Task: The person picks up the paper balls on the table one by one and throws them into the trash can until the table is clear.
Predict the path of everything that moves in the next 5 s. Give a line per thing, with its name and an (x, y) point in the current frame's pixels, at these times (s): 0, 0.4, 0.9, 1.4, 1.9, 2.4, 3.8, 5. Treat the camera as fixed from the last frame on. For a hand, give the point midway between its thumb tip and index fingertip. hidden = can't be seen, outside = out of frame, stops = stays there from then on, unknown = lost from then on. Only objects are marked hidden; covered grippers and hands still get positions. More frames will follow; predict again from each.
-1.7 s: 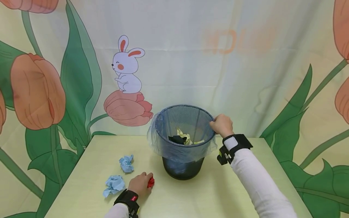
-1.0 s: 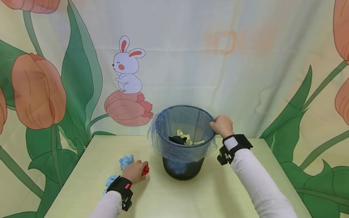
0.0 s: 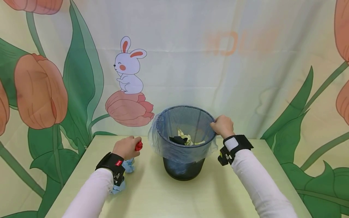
red crumpled paper ball: (139, 146) (138, 135) (139, 124) (148, 118) (162, 117) (175, 120) (187, 126) (186, 145)
left hand: (140, 143) (139, 135) (140, 124) (148, 118) (161, 118) (172, 119) (181, 122) (150, 125)

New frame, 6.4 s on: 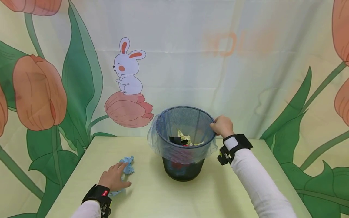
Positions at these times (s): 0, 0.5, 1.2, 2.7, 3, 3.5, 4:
light blue crumpled paper ball: (116, 190) (120, 186) (122, 187) (127, 158) (132, 149) (135, 140) (139, 132)
light blue crumpled paper ball: (128, 165) (124, 167) (129, 175) (145, 173) stops
left hand: (131, 166) (129, 175) (128, 180) (132, 154) (136, 146) (139, 138) (143, 131)

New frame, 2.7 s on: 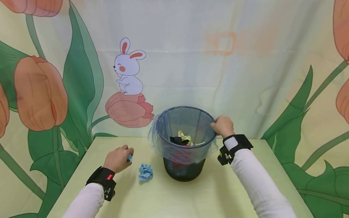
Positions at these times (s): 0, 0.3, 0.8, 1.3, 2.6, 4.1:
light blue crumpled paper ball: (129, 159) (134, 149) (137, 140) (141, 132) (170, 118) (192, 126)
left hand: (133, 154) (137, 147) (140, 138) (144, 131) (168, 119) (189, 126)

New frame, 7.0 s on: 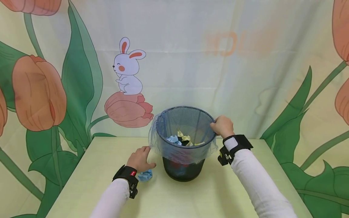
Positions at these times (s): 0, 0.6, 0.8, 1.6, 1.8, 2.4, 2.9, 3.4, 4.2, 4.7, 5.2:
light blue crumpled paper ball: (145, 174) (145, 174) (149, 175) (147, 179) (147, 178) (142, 171) (137, 155) (138, 141) (142, 126) (151, 119) (163, 117)
left hand: (152, 150) (152, 163) (153, 167) (148, 174) (147, 172) (144, 166) (140, 152) (141, 140) (144, 126) (152, 119) (164, 118)

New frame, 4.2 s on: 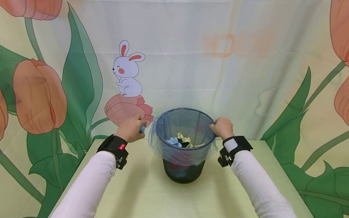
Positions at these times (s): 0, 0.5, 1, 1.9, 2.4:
light blue crumpled paper ball: (142, 128) (151, 121) (164, 119) (184, 125) (188, 128)
left hand: (145, 128) (153, 121) (164, 119) (182, 126) (186, 128)

